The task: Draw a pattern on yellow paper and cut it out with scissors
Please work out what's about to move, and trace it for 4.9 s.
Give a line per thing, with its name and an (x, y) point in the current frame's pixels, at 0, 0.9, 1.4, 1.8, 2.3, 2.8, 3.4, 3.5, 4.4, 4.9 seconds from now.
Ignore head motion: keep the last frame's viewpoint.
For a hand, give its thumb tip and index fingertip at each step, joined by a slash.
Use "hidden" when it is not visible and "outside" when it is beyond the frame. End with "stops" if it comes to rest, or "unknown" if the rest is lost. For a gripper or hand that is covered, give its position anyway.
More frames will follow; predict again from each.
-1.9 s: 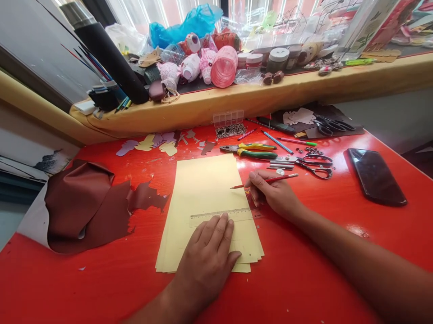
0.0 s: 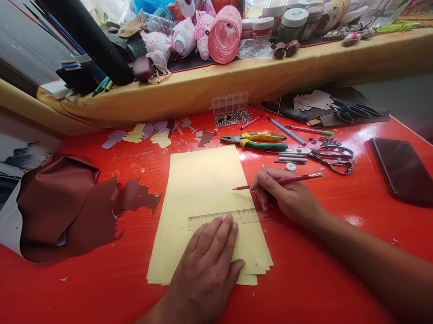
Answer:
red pencil: (277, 182) (270, 203) (271, 201) (270, 205) (265, 207) (260, 208) (274, 202) (276, 200) (286, 194) (280, 197)
clear plastic ruler: (229, 219) (227, 219) (227, 218) (226, 219) (226, 219) (226, 218) (227, 220) (228, 220) (229, 220) (234, 243)
left hand: (239, 254)/(240, 225) (240, 253)/(239, 225) (240, 253)/(239, 225) (240, 254)/(238, 224) (241, 255)/(239, 224) (241, 256)/(239, 224) (240, 254)/(239, 224) (240, 255)/(239, 224) (239, 255)/(240, 225) (246, 278)/(245, 250)
right hand: (255, 172)/(253, 192) (243, 198)/(245, 217) (243, 194)/(244, 214) (241, 199)/(243, 219) (236, 202)/(241, 222) (232, 205)/(237, 223) (246, 192)/(250, 215) (247, 191)/(253, 214) (259, 181)/(261, 206) (257, 187)/(254, 205)

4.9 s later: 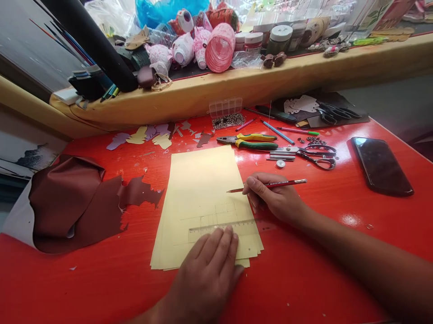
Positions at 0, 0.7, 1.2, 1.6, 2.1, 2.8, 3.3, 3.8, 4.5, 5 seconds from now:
red pencil: (267, 186) (265, 187) (262, 188) (264, 188) (267, 186) (253, 222) (250, 223) (253, 223) (262, 218) (264, 211)
clear plastic ruler: (229, 230) (235, 257) (236, 259) (236, 259) (237, 259) (234, 258) (234, 259) (234, 259) stops
left hand: (239, 260)/(239, 236) (249, 309)/(242, 267) (251, 311)/(243, 271) (251, 311)/(244, 271) (251, 309)/(244, 270) (249, 307)/(245, 270) (248, 307)/(246, 270) (248, 306)/(246, 269) stops
right hand: (246, 177)/(246, 195) (243, 179)/(244, 196) (241, 181)/(242, 197) (242, 180)/(243, 197) (245, 177)/(246, 197) (225, 222)/(237, 246) (223, 224)/(236, 247) (224, 224)/(240, 245) (233, 220)/(255, 246) (237, 209)/(248, 233)

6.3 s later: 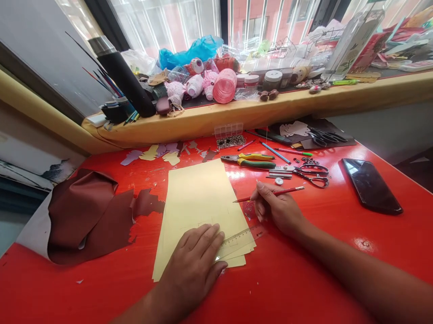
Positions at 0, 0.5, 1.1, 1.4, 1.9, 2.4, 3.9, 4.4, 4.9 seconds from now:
red pencil: (269, 194) (264, 195) (263, 199) (260, 204) (252, 207) stops
left hand: (223, 258)/(225, 235) (218, 249)/(223, 240) (221, 251)/(222, 246) (221, 250)/(224, 245) (221, 249)/(227, 236) stops
right hand: (256, 181)/(252, 201) (252, 183)/(250, 201) (247, 190)/(242, 205) (242, 195)/(240, 210) (231, 201)/(231, 212) stops

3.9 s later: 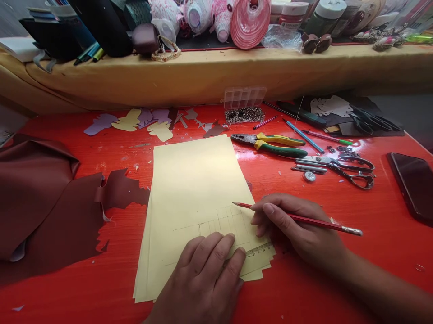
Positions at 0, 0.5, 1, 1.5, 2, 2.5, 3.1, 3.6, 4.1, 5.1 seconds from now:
red pencil: (296, 218) (294, 219) (293, 220) (290, 221) (290, 221) (291, 221) (291, 221) (288, 223) (286, 223) (298, 221)
right hand: (261, 203)/(254, 218) (257, 204)/(252, 219) (257, 206)/(250, 220) (254, 208)/(248, 221) (255, 208)/(250, 223) (255, 208)/(248, 221) (256, 209)/(250, 223) (254, 214)/(244, 220) (253, 213)/(245, 222) (262, 206)/(253, 219)

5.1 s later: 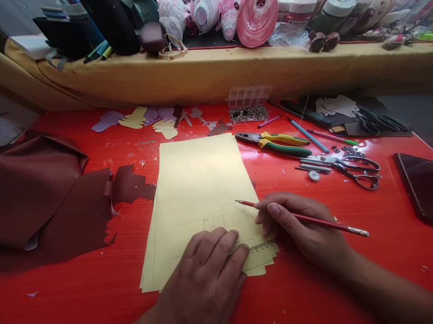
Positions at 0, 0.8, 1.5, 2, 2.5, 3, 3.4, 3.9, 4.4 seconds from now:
red pencil: (302, 218) (288, 224) (285, 223) (287, 223) (293, 218) (293, 218) stops
right hand: (266, 203)/(257, 216) (257, 216)/(246, 220) (256, 213)/(247, 222) (257, 213)/(246, 220) (265, 206)/(251, 214) (264, 204)/(251, 215) (263, 205)/(252, 214) (260, 207)/(250, 215) (258, 211)/(250, 214)

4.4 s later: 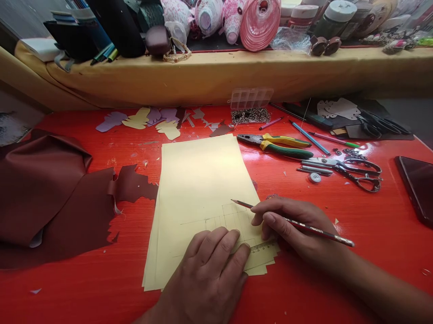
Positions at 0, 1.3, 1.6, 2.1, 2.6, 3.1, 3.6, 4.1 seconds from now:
red pencil: (292, 221) (304, 216) stops
right hand: (260, 212)/(252, 215) (271, 199)/(266, 218) (276, 198)/(267, 214) (277, 198)/(268, 214) (273, 198)/(266, 215) stops

